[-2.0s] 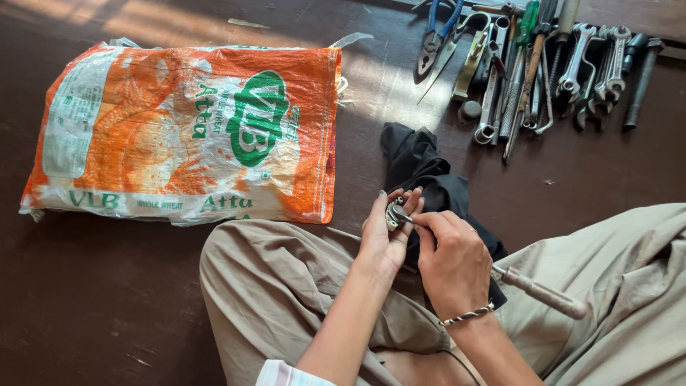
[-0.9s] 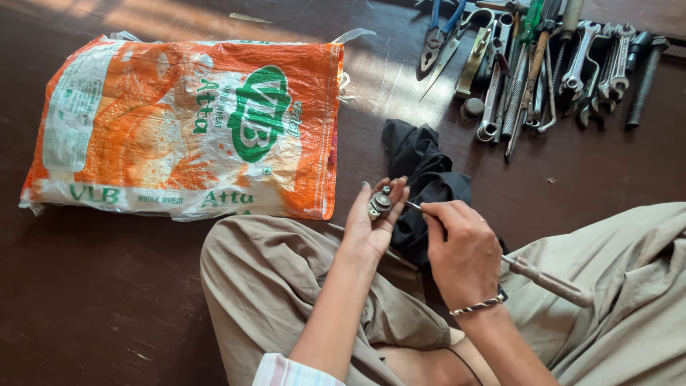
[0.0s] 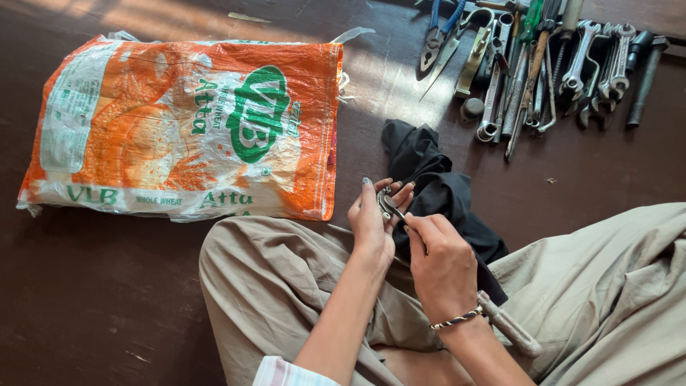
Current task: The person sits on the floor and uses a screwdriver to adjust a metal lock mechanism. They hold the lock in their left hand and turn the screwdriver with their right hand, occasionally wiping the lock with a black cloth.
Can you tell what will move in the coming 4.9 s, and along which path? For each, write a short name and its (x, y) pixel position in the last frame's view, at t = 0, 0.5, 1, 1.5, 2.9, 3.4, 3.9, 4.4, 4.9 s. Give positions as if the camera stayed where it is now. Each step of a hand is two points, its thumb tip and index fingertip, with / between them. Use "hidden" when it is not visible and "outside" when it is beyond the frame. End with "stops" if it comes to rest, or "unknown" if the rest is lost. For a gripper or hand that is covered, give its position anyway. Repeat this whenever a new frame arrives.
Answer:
small metal lock mechanism: (386, 205) (388, 206) (393, 212) (385, 208) (384, 206) (385, 206) (384, 208) (385, 198) (384, 176)
long screwdriver with pale pink handle: (465, 281) (466, 278) (467, 280) (472, 280) (464, 281) (464, 282) (461, 285) (466, 280) (517, 259)
left hand: (365, 181)/(388, 184) (370, 185)/(392, 187) (385, 192)/(404, 192) (370, 188)/(390, 189) (368, 186)/(388, 187) (362, 186)/(385, 186) (368, 191)/(388, 191) (362, 175)/(385, 175) (395, 165)/(394, 150)
right hand: (410, 227)/(410, 219) (409, 228)/(409, 220) (408, 226)/(406, 218) (409, 225)/(408, 218) (406, 229)/(402, 220) (406, 230)/(401, 219) (406, 232)/(400, 221) (407, 226)/(407, 219) (457, 202)/(455, 197)

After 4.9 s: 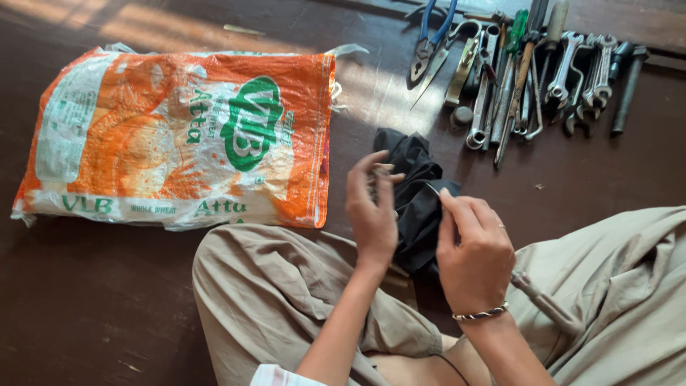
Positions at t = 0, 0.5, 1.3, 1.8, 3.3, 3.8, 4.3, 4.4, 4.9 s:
small metal lock mechanism: (375, 183) (383, 201) (387, 213) (398, 223) (382, 207) (392, 200) (399, 203) stops
long screwdriver with pale pink handle: (504, 264) (518, 288) (507, 236) (510, 241) (496, 262) (474, 272) (494, 256) (491, 259) (479, 278)
left hand: (386, 172)/(384, 157) (366, 179)/(386, 174) (385, 189)/(401, 181) (399, 194)/(415, 191) (366, 186)/(375, 185) (373, 179)/(383, 178) (380, 183)/(387, 176) (381, 184)/(387, 177) (384, 189)/(390, 182)
right hand: (445, 209)/(444, 203) (457, 219)/(458, 212) (422, 220)/(421, 214) (422, 219)/(421, 216) (427, 216)/(428, 210) (412, 222)/(412, 214) (412, 222)/(413, 216) (411, 223)/(412, 218) (406, 224)/(406, 218)

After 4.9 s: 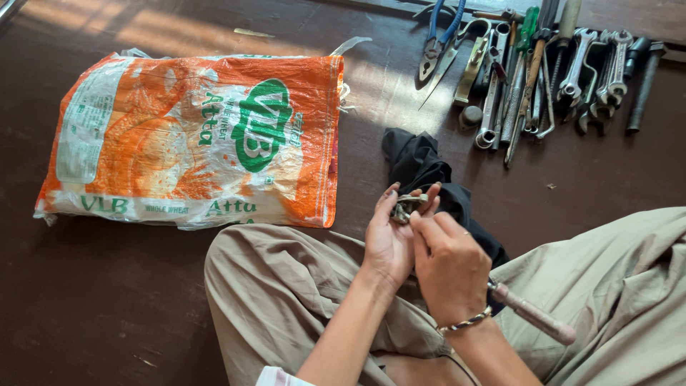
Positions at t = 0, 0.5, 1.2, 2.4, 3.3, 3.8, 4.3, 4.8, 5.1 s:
left hand: (391, 192)/(397, 186) (391, 193)/(393, 182) (392, 196)/(395, 184) (386, 188)/(395, 178) (391, 192)/(392, 178) (379, 184)/(394, 176) (377, 179)/(396, 174) (377, 179)/(396, 175) (377, 178)/(392, 171)

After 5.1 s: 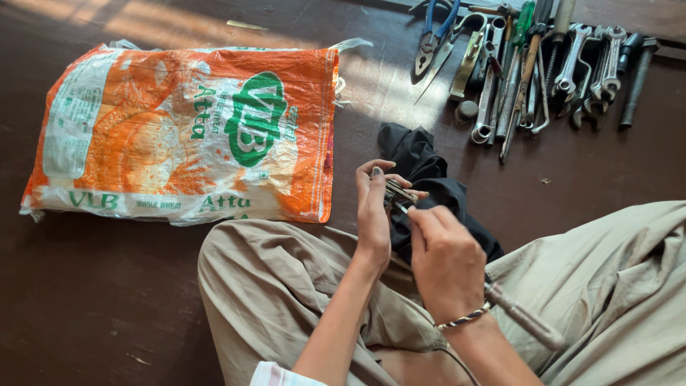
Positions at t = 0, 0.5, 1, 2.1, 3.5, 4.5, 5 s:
left hand: (374, 172)/(389, 166) (380, 173)/(393, 167) (380, 174)/(393, 168) (376, 172)/(395, 168) (373, 171)/(404, 177) (372, 175)/(404, 188) (358, 172)/(403, 186)

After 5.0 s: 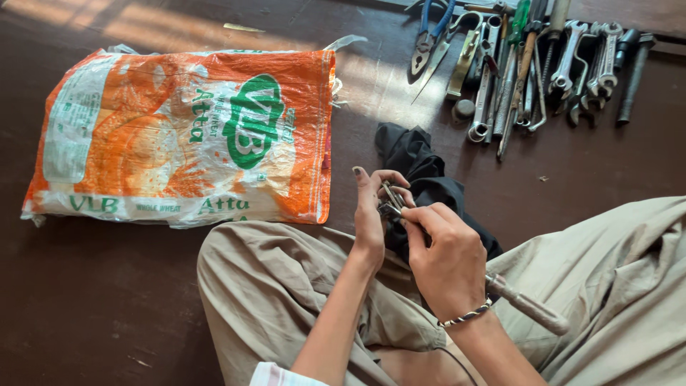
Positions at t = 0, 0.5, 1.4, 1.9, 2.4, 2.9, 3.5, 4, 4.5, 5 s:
small metal lock mechanism: (390, 203) (390, 201) (393, 200) (390, 201) (391, 191) (387, 190) (383, 189) (393, 188) (394, 188) (391, 196)
long screwdriver with pale pink handle: (477, 271) (488, 262) (482, 272) (491, 264) (470, 271) (477, 266) (476, 273) (506, 254) (506, 245) (479, 276)
left hand: (356, 170)/(401, 184) (358, 168)/(401, 183) (358, 168)/(405, 182) (352, 169)/(401, 180) (355, 170)/(390, 163) (363, 180)/(388, 161) (368, 177)/(382, 145) (398, 186)/(394, 145) (401, 191)/(395, 150) (371, 174)/(379, 162)
right hand: (408, 218)/(407, 210) (407, 223)/(406, 217) (404, 225)/(408, 218) (414, 218)/(416, 212) (410, 219)/(415, 210) (420, 213)/(425, 207) (427, 211)/(429, 203) (432, 211)/(429, 204) (433, 212)/(430, 207) (422, 215)/(424, 210)

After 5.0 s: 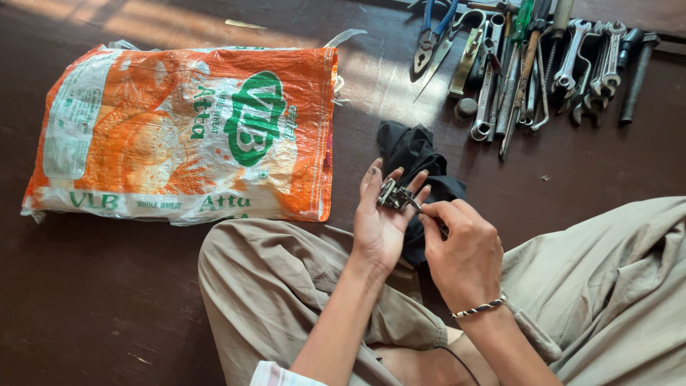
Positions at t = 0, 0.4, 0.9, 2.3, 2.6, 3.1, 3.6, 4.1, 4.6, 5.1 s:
small metal lock mechanism: (393, 196) (400, 199) (396, 205) (404, 208) (410, 211) (403, 206) (407, 206) (412, 206) (400, 200) (411, 207)
long screwdriver with pale pink handle: (482, 278) (469, 285) (460, 291) (467, 293) stops
left hand: (373, 174)/(381, 162) (388, 185)/(382, 167) (379, 185)/(387, 177) (383, 190)/(392, 178) (390, 191)/(399, 181) (382, 186)/(389, 176) (386, 186)/(391, 174) (396, 188)/(400, 175) (378, 181)/(388, 169) (391, 185)/(402, 172)

